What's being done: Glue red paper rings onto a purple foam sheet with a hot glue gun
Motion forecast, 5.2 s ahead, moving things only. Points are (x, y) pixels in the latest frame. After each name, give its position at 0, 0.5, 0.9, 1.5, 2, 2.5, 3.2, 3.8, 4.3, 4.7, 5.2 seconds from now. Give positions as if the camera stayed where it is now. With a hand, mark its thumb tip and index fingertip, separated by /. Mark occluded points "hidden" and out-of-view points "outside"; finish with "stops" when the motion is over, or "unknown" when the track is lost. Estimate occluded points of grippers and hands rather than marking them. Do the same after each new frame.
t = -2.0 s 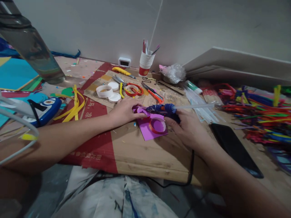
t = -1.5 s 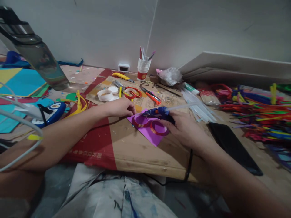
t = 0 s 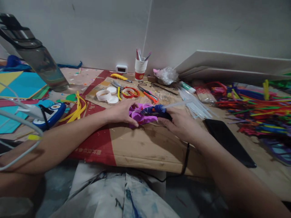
blue hot glue gun: (157, 110) (160, 110) (160, 111) (159, 112) (158, 112) (160, 110) (162, 110) (160, 110) (158, 111) (152, 113) (153, 115)
left hand: (138, 125)/(138, 109) (138, 125)/(142, 113) (138, 125)/(142, 113) (139, 125)/(143, 113) (138, 125)/(142, 112) (138, 125)/(143, 111) (140, 124)/(143, 112) stops
right hand: (159, 116)/(160, 119) (161, 115)/(161, 117) (159, 116)/(160, 119) (158, 117)/(159, 119) (157, 117)/(158, 119) (159, 116)/(160, 118) (161, 116)/(161, 116) (160, 117)/(160, 117) (159, 117)/(160, 117) (152, 117)/(151, 117) (155, 118)/(154, 119)

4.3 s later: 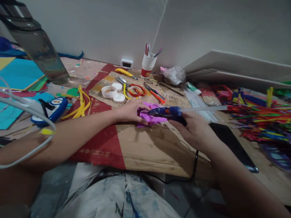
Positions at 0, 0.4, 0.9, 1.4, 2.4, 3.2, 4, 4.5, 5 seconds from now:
blue hot glue gun: (169, 112) (162, 114) (163, 115) (163, 116) (163, 117) (166, 118) (164, 115) stops
right hand: (171, 118)/(170, 118) (164, 118)/(161, 118) (166, 120)/(163, 120) (167, 120)/(164, 120) (166, 120)/(162, 117) (169, 123)/(168, 124) (169, 122)/(169, 124) (166, 120)/(160, 116) (167, 119)/(161, 119)

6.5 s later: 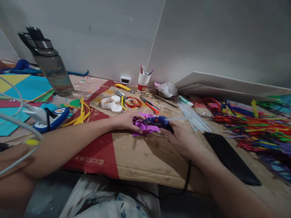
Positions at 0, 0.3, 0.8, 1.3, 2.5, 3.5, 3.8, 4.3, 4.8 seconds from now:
blue hot glue gun: (160, 122) (160, 121) (160, 121) (156, 123) (153, 125) (157, 123) (157, 123) (159, 122) (156, 124)
right hand: (161, 126)/(159, 127) (161, 127)/(160, 128) (162, 128)/(161, 129) (158, 128)/(156, 129) (155, 130)/(151, 126) (158, 129)/(160, 132) (158, 129)/(160, 133) (159, 129)/(161, 131) (156, 130)/(155, 127)

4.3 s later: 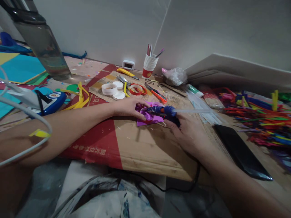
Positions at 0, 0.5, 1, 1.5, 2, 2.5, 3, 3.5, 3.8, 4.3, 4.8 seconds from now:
right hand: (165, 118)/(167, 121) (162, 120)/(160, 117) (161, 120)/(160, 119) (162, 120)/(161, 119) (164, 119)/(165, 121) (161, 120)/(161, 121) (162, 119)/(163, 119) (160, 119)/(161, 119) (161, 119)/(161, 118) (160, 118)/(160, 118) (163, 119)/(164, 119)

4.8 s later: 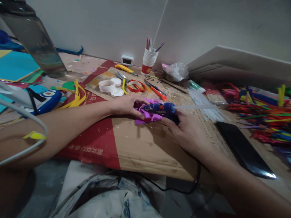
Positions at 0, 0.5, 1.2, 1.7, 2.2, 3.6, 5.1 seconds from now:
blue hot glue gun: (164, 109) (164, 109) (163, 109) (161, 111) (165, 108) (165, 109) (172, 106)
left hand: (144, 119)/(150, 108) (145, 119)/(147, 109) (145, 119)/(148, 110) (146, 119)/(149, 110) (145, 119)/(148, 110) (145, 119)/(147, 111) (139, 101)/(141, 101)
right hand: (162, 117)/(163, 117) (162, 116)/(163, 116) (162, 117)/(162, 115) (160, 119)/(160, 119) (164, 116)/(164, 115) (164, 117)/(165, 117) (170, 114)/(171, 116)

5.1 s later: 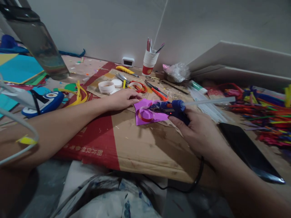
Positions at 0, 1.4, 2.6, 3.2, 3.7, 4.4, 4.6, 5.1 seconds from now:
blue hot glue gun: (173, 107) (177, 109) (180, 106) (177, 107) stops
purple foam sheet with red rings: (149, 113) (151, 112) (152, 115) (149, 114) (149, 117) stops
left hand: (140, 102)/(142, 102) (137, 114)/(129, 112) (150, 115)/(159, 100) (147, 109)/(147, 102) (147, 112)/(149, 101) (151, 117)/(155, 109) (151, 118)/(155, 109) (150, 120)/(156, 109)
right hand: (171, 115)/(172, 117) (176, 115)/(174, 115) (181, 111)/(179, 111) (178, 113)/(175, 112) (178, 115)/(174, 113) stops

